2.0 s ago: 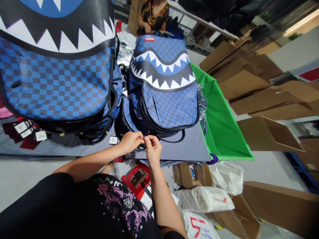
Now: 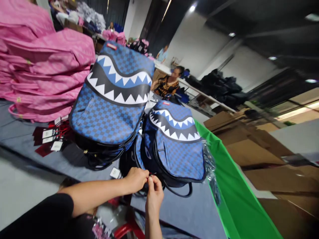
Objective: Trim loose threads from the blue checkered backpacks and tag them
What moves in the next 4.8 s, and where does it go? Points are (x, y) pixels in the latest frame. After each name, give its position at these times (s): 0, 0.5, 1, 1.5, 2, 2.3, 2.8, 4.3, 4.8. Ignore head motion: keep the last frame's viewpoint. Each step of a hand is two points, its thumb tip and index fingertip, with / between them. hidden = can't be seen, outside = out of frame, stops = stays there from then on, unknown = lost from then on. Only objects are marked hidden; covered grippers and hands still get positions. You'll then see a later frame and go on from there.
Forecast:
red hang tag with white barcode label: (116, 174) (129, 197) (116, 176) (111, 175) (98, 164) hidden hidden hidden hidden
red hang tag with white barcode label: hidden hidden hidden hidden hidden hidden (64, 127) (77, 161) (68, 163)
left hand: (145, 178)/(146, 179) (142, 172)/(142, 176) (146, 180)/(146, 181) (136, 184)/(140, 178) unknown
right hand: (150, 178)/(150, 178) (150, 174)/(147, 177) (150, 179)/(149, 179) (149, 178)/(152, 178) (77, 154)/(79, 156) (72, 126)/(75, 125) (74, 125)/(76, 125) (87, 159)/(90, 155) (84, 163)/(84, 161)

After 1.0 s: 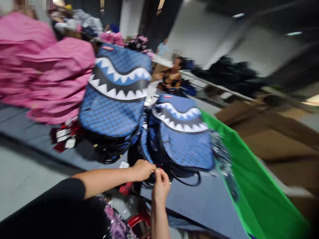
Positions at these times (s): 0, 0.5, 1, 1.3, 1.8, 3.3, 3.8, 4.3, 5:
red hang tag with white barcode label: (125, 169) (120, 169) (107, 158) hidden hidden hidden hidden hidden hidden
red hang tag with white barcode label: hidden hidden hidden hidden (76, 127) (89, 157) (81, 159) stops
left hand: (154, 172)/(154, 173) (144, 175)/(148, 170) unknown
right hand: (158, 171)/(158, 171) (157, 171)/(160, 171) (88, 151)/(91, 152) (82, 126)/(84, 125) (84, 126)/(85, 125) (97, 155)/(100, 152) (96, 159)/(96, 157) unknown

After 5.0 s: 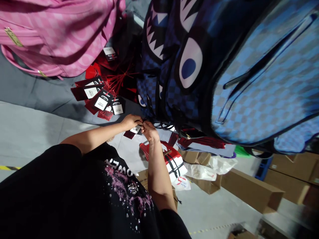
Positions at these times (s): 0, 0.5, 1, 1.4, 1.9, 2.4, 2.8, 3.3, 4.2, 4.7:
left hand: (141, 122)/(142, 124) (140, 124)/(142, 124) (141, 126)/(140, 123) (140, 125)/(141, 125) (139, 124)/(140, 124) (138, 124)/(139, 124) (139, 124)/(139, 125) (139, 125)/(139, 125) (138, 122)/(139, 122) (124, 96)/(123, 93)

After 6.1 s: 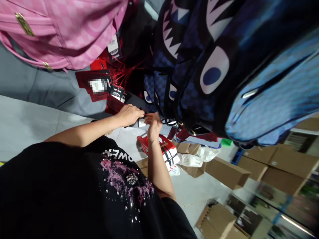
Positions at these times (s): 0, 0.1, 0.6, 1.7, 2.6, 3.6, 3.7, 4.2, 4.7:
red hang tag with white barcode label: (118, 106) (119, 107) (124, 105) (134, 120) (137, 114) (133, 114) (133, 114) (133, 114) (136, 111)
left hand: (142, 115)/(141, 116) (144, 115)/(145, 114) (147, 113)/(150, 112) (154, 119)/(153, 117) (157, 125)/(156, 127) (156, 123)/(155, 125) stops
right hand: (156, 112)/(149, 115) (159, 119)/(159, 115) (160, 117)/(160, 113) (162, 127)/(159, 126) (157, 124)/(160, 124) stops

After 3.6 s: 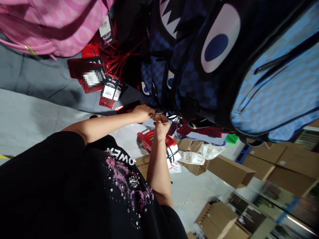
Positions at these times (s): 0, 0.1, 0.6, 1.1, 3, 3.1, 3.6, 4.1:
red hang tag with white barcode label: (129, 107) (129, 107) (129, 106) (132, 104) (143, 96) (143, 95) (143, 96) (141, 100)
left hand: (153, 116)/(152, 118) (153, 116)/(152, 118) (151, 116)/(152, 119) (153, 116)/(152, 117) (149, 115)/(151, 116) (150, 115)/(151, 115) (150, 114)/(150, 116) (125, 60)/(131, 63)

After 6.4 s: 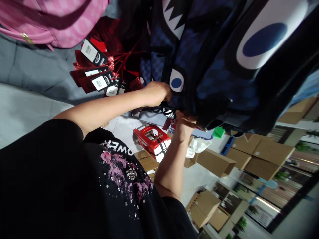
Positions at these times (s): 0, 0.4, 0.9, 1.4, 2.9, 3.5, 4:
red hang tag with white barcode label: (137, 86) (138, 84) (142, 87) (139, 115) (142, 105) (140, 105) (139, 106)
left hand: (162, 97)/(167, 101) (161, 98)/(164, 101) (165, 106)/(167, 110) (151, 115)/(165, 110) (164, 117)/(163, 120) (159, 115)/(160, 118) (159, 115)/(160, 118)

